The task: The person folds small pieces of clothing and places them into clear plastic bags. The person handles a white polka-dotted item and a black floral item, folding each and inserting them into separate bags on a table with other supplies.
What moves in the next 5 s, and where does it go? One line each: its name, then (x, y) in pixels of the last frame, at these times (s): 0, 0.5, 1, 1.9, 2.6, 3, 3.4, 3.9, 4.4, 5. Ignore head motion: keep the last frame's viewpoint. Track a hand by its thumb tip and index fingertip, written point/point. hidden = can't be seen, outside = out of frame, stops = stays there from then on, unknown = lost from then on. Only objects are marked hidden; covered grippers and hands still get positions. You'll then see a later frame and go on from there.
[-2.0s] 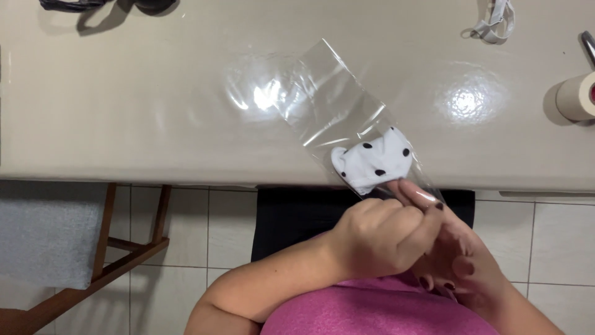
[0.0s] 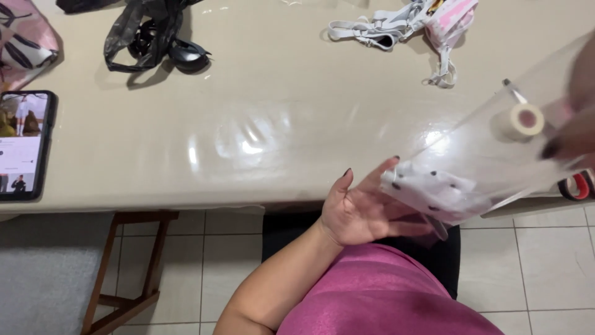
clear plastic bag: (488, 149) (472, 185) (414, 148) (384, 186) (381, 162) (380, 160) (378, 152) (375, 154) stops
white polka-dot garment: (430, 190) (397, 234) (346, 170) (351, 172) (350, 142) (345, 140) (351, 135) (351, 147) (358, 148) (352, 145)
left hand: (346, 169)/(393, 154) (345, 183)/(423, 192) (325, 189)/(331, 179) (315, 185)/(324, 155) (308, 145)/(318, 125) (338, 167)/(321, 135) (324, 148)/(329, 138) (336, 183)/(325, 182) (339, 172)/(351, 141) (338, 175)/(326, 173)

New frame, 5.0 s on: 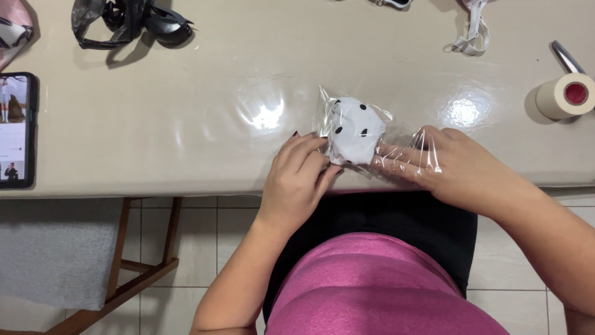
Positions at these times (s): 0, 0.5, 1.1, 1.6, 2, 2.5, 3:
clear plastic bag: (379, 142) (384, 138) (387, 134) (383, 130) (375, 131) (377, 136) (387, 139)
white polka-dot garment: (356, 131) (363, 125) (364, 120) (359, 116) (352, 116) (352, 122) (346, 124)
left hand: (338, 166)/(324, 164) (335, 153)/(335, 137) (332, 143)/(340, 137) (334, 144)/(340, 142) (343, 151)/(345, 152) (312, 154)/(311, 133) (305, 146)/(310, 118)
right hand: (421, 160)/(376, 163) (420, 160)/(387, 158) (440, 154)/(383, 155) (415, 161)/(376, 145) (401, 161)/(376, 138) (408, 163)/(385, 156) (469, 158)/(428, 144)

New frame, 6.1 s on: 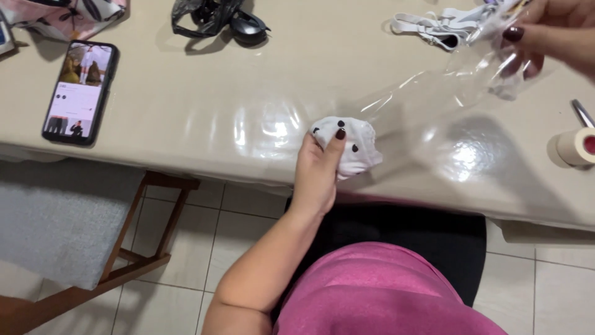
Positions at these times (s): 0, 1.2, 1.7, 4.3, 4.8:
clear plastic bag: (418, 107) outside outside stops
white polka-dot garment: (347, 146) (314, 16) (296, 11) stops
pink underwear with white straps: (516, 58) (525, 21) outside outside outside
black floral underwear with white straps: (446, 26) (446, 26) (446, 26) outside outside
left hand: (342, 134)/(335, 124) (321, 62)/(334, 30) (391, 64)/(411, 40) outside outside
right hand: (507, 36)/(506, 43) (505, 78)/(524, 60) outside outside outside

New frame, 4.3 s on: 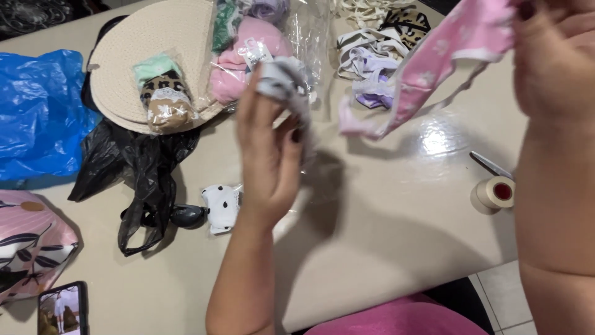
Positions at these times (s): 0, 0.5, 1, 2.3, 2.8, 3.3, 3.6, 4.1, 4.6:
pink underwear with white straps: (442, 61) (373, 126) stops
black floral underwear with white straps: (286, 93) (311, 197) (308, 167) (372, 219) (370, 243) (362, 241) (365, 236) (364, 252) (363, 231)
left hand: (293, 129)/(276, 80) (284, 182)/(282, 129) (297, 185)/(304, 168) (261, 214)/(281, 190) (337, 214)/(334, 192) (337, 229)/(344, 212) (331, 222)/(349, 203) (320, 215)/(341, 196) (330, 216)/(345, 197)
right hand: (504, 8)/outside (352, 171)/(336, 128) (352, 154)/(342, 146) (420, 189)/(407, 183) (400, 185)/(382, 175) (387, 222)/(370, 236) (406, 225)/(381, 229) (391, 258)/(384, 259) (405, 224)/(377, 239)

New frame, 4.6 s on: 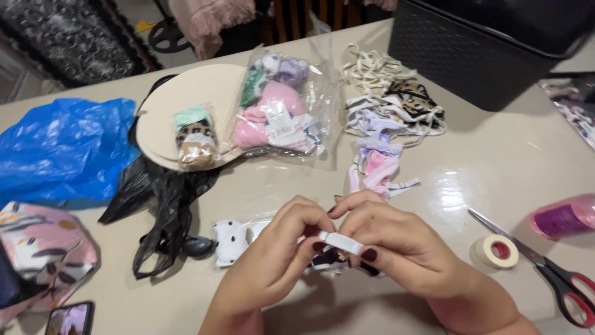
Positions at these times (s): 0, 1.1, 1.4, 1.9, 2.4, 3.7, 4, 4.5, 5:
black floral underwear with white straps: (339, 259) (336, 245) (324, 272) (304, 285) (345, 259) (338, 254) (326, 248) (336, 231) (333, 243)
left hand: (310, 241)/(328, 230) (311, 230)/(324, 221) (303, 240)/(324, 229) (256, 226)/(269, 216) (273, 234)/(280, 241) (310, 242)/(321, 236) (294, 232)/(305, 222) (285, 234)/(292, 230) (288, 231)/(289, 231)
right hand: (369, 252)/(351, 267) (394, 241)/(380, 262) (392, 262)/(369, 271) (351, 301)/(329, 288) (405, 222)/(388, 205) (381, 242)/(361, 213) (397, 210)/(383, 202) (413, 208)/(406, 199) (375, 247)/(355, 227)

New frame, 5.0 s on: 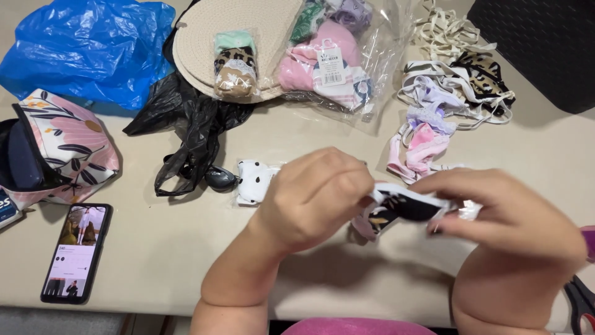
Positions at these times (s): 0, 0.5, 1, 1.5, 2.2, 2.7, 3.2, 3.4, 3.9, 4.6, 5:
black floral underwear with white straps: (400, 208) (394, 221) (395, 191) (397, 204) (396, 232) (406, 253) (396, 260) (398, 255) (387, 232) (395, 244) (429, 256)
left hand: (371, 182)/(369, 184) (365, 189)/(378, 179) (310, 136)/(324, 124) (351, 200)/(374, 182) (393, 225)/(406, 210) (430, 250)/(425, 231) (427, 253)/(429, 236) (421, 225)/(426, 217) (366, 207)/(343, 223) (319, 186)/(367, 189) (395, 259)/(396, 251)
right hand: (435, 225)/(413, 198) (448, 204)/(461, 196) (555, 139)/(559, 148) (478, 148)/(493, 180) (434, 227)/(435, 210) (449, 234)/(445, 231) (461, 246)/(445, 231) (439, 240)/(440, 223) (432, 235)/(446, 222) (443, 233)/(450, 223) (463, 256)/(470, 248)

